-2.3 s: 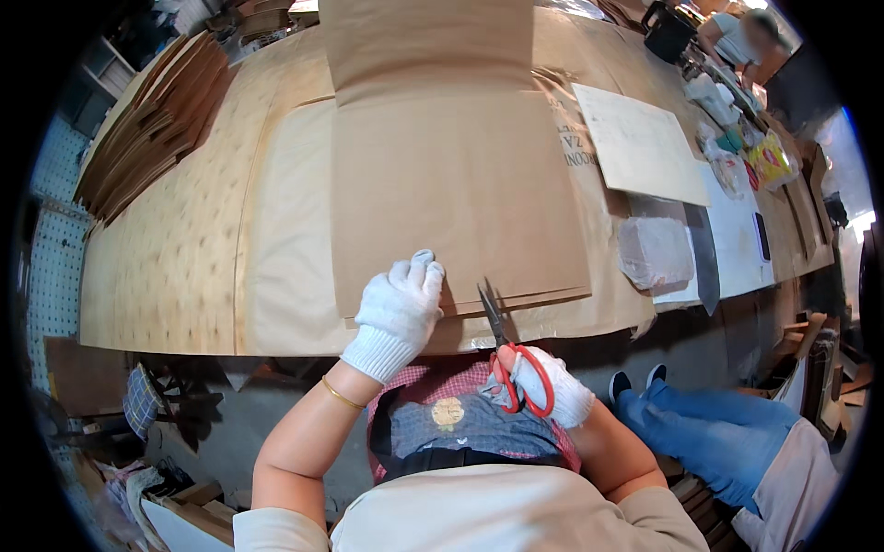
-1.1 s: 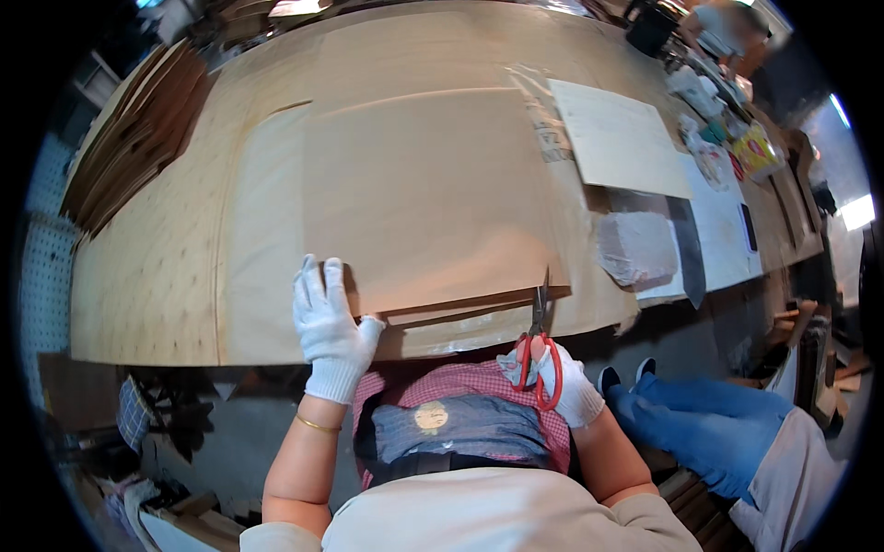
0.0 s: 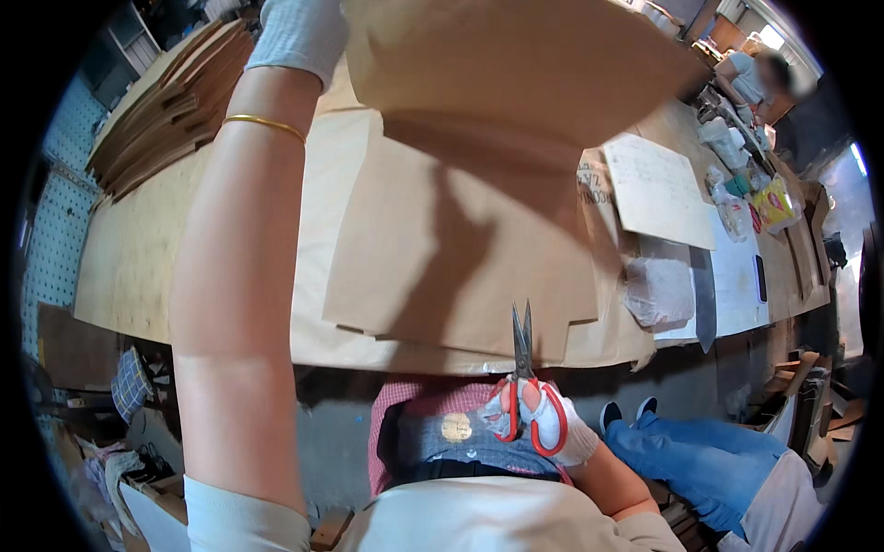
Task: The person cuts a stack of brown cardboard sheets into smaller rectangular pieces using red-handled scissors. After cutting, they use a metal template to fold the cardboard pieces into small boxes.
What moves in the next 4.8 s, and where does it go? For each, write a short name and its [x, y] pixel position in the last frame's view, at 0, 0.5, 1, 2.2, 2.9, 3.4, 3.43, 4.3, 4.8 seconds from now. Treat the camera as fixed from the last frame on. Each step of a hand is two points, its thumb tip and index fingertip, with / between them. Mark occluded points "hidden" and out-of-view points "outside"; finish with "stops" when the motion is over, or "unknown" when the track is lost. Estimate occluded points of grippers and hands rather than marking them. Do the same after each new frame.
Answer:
red-handled scissors: [526, 382] [585, 359] [703, 305] hidden [699, 293] stops
pointed metal template: [704, 297] [704, 297] [704, 297] [697, 273] [452, 189] [454, 180] [455, 182] [453, 157] [451, 148]
stack of brown paper sheets: [463, 193] [488, 190] [490, 168] [494, 156] [486, 156] [478, 153] [479, 151] [465, 126] [463, 122]
left hand: outside [429, 352]/[464, 302] [450, 325]/[473, 263] [463, 322]/[477, 267] [387, 342]/[376, 273] [380, 314]/[353, 270] [380, 313]/[354, 269] [396, 285]/[385, 218] [397, 280]/[385, 209]
right hand: [520, 386]/[506, 409] [558, 373]/[575, 374] [699, 316]/[704, 317] [741, 368]/[735, 360] [561, 303]/[567, 296] [568, 306]/[601, 277] [572, 299]/[601, 276] [556, 277]/[570, 232] [545, 285]/[568, 220]

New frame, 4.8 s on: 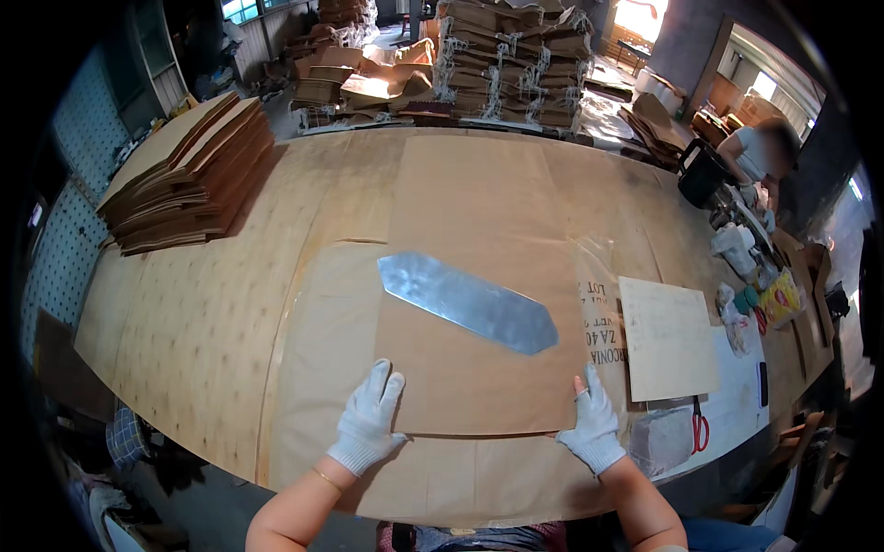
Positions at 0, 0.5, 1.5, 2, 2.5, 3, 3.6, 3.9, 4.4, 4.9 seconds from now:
pointed metal template: [467, 302] [469, 300] [460, 217] [461, 214] [456, 356] [460, 417] [451, 397] [469, 306] [474, 312] [474, 312]
stack of brown paper sheets: [481, 276] [481, 273] [470, 210] [471, 207] [472, 316] [478, 356] [474, 363] stops
brown paper bag sheet: hidden hidden hidden hidden hidden [489, 376] [468, 356] [468, 356] [488, 384] [480, 384]
left hand: [408, 437]/[399, 376] [401, 426]/[401, 379] [413, 316]/[420, 266] [403, 293]/[403, 276] [377, 476]/[383, 465] [383, 507]/[362, 463] [401, 478]/[405, 452] [403, 482]/[407, 454] [391, 489]/[398, 468] [382, 484]/[398, 466]
right hand: [550, 436]/[578, 376] [562, 426]/[579, 378] [551, 303]/[552, 278] [553, 296]/[556, 285] [561, 488]/[562, 470] [577, 482]/[586, 458] [466, 423]/[458, 396] [478, 364]/[476, 337] [570, 481]/[586, 461] [578, 473]/[585, 461]

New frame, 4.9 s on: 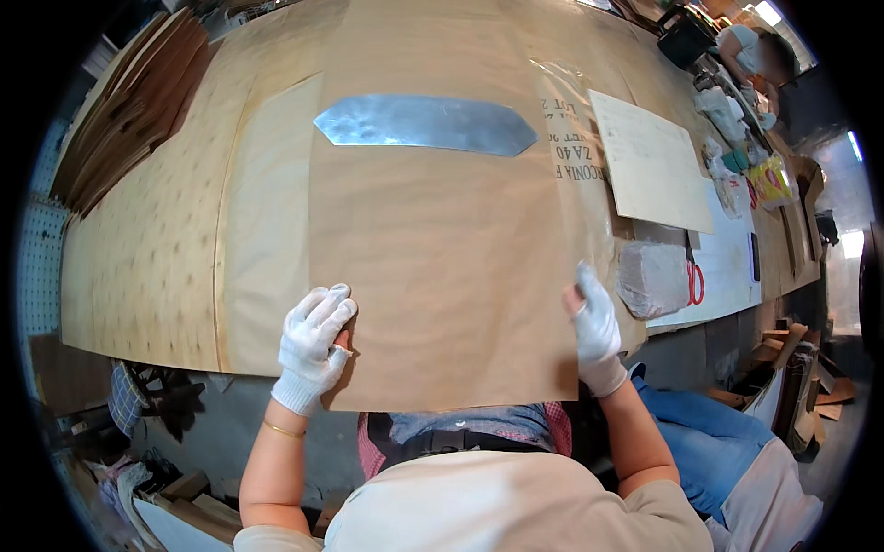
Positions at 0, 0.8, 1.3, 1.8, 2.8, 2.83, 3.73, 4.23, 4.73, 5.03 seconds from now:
brown paper bag sheet: [435, 193] [425, 178] [426, 181] [431, 180] [428, 175] [428, 176] [428, 173] [425, 178] [431, 177] [437, 178]
left hand: [340, 333]/[352, 306] [329, 284]/[324, 302] [332, 276]/[325, 299] [331, 272]/[323, 293] [379, 313]/[368, 248] [373, 314]/[361, 250] [409, 343]/[401, 276] [406, 346]/[402, 279] [400, 313]/[396, 277] [400, 301]/[395, 301]
right hand: [565, 306]/[571, 289] [566, 288]/[579, 296] [567, 280]/[580, 287] [567, 281]/[579, 282] [499, 289]/[510, 233] [506, 289]/[517, 233] [474, 347]/[476, 291] [469, 354]/[462, 305] [470, 352]/[459, 304] [466, 346]/[457, 299]

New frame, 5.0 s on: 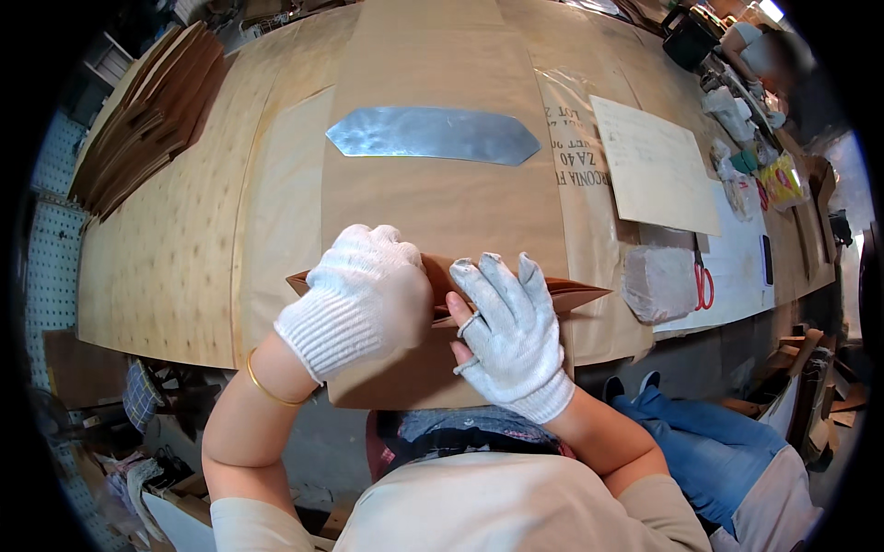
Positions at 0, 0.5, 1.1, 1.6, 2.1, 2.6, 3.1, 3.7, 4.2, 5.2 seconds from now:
pointed metal template: [432, 135] [432, 135] [432, 135] [432, 135] [432, 135] [432, 135] [432, 135] [432, 135] [427, 133] [419, 321]
left hand: [404, 302]/[400, 303] [416, 258]/[423, 246] [504, 359]/[513, 344] [465, 287]/[465, 240] [473, 282]/[467, 242] [363, 335]/[361, 287] [402, 344]/[376, 282] [472, 306]/[435, 240] [479, 299]/[440, 238] [368, 367]/[348, 330]
right hand: [468, 347]/[458, 301] [494, 408]/[493, 363] [613, 303]/[563, 269] [513, 330]/[521, 277] [514, 330]/[522, 278] [464, 295]/[478, 237] [466, 296]/[479, 237] [466, 305]/[479, 243] [468, 161]/[494, 112] [512, 283]/[527, 276]

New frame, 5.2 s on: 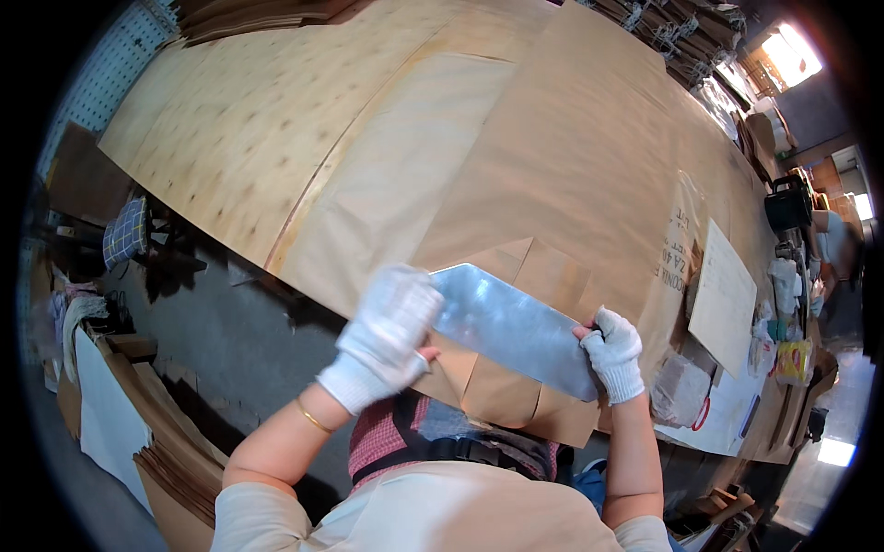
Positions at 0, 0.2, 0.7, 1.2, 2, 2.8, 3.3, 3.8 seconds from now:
pointed metal template: [508, 328] [507, 323] [504, 326] [544, 340] [560, 342] [571, 337] stops
brown paper bag sheet: [552, 221] [552, 221] [552, 221] [552, 221] [552, 221] [558, 212] [560, 205] [567, 213]
left hand: [422, 344]/[427, 299] [442, 360]/[457, 322] [436, 361]/[451, 319] [431, 363]/[445, 317] [421, 364]/[450, 324] [449, 333]/[457, 323] [485, 296]/[479, 240] [476, 362]/[520, 312]
right hand: [578, 331]/[592, 332] [576, 325]/[589, 324] [564, 332]/[575, 319] [504, 364]/[538, 315] [506, 368]/[538, 317] [549, 382]/[568, 369] [561, 340]/[599, 321] [532, 379]/[553, 330]

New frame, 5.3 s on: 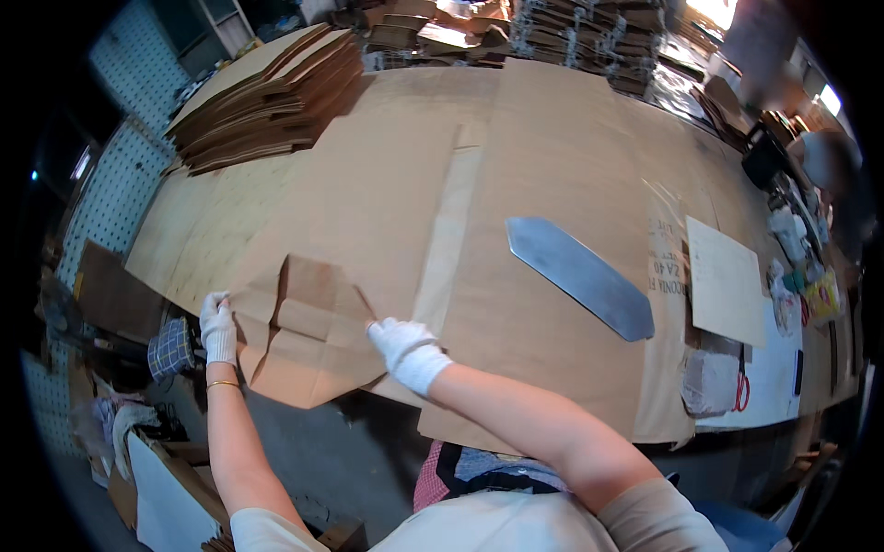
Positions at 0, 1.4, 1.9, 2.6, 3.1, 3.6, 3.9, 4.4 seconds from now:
brown paper bag sheet: [557, 248] [556, 272] [556, 262] [557, 258] [561, 263] [554, 263] [566, 254] [568, 261]
left hand: [227, 303]/[228, 299] [417, 370]/[443, 359] [455, 333]/[443, 344] [450, 328]/[441, 338] [553, 380]/[570, 337] [501, 353]/[498, 294] [531, 345]/[532, 296] [531, 340]/[528, 309]
right hand: [393, 344]/[380, 328] [628, 395]/[632, 388] [637, 378]/[647, 387] [625, 372]/[644, 342] [532, 360]/[542, 314] [607, 376]/[625, 333] [606, 408]/[619, 370] [568, 402]/[573, 374]

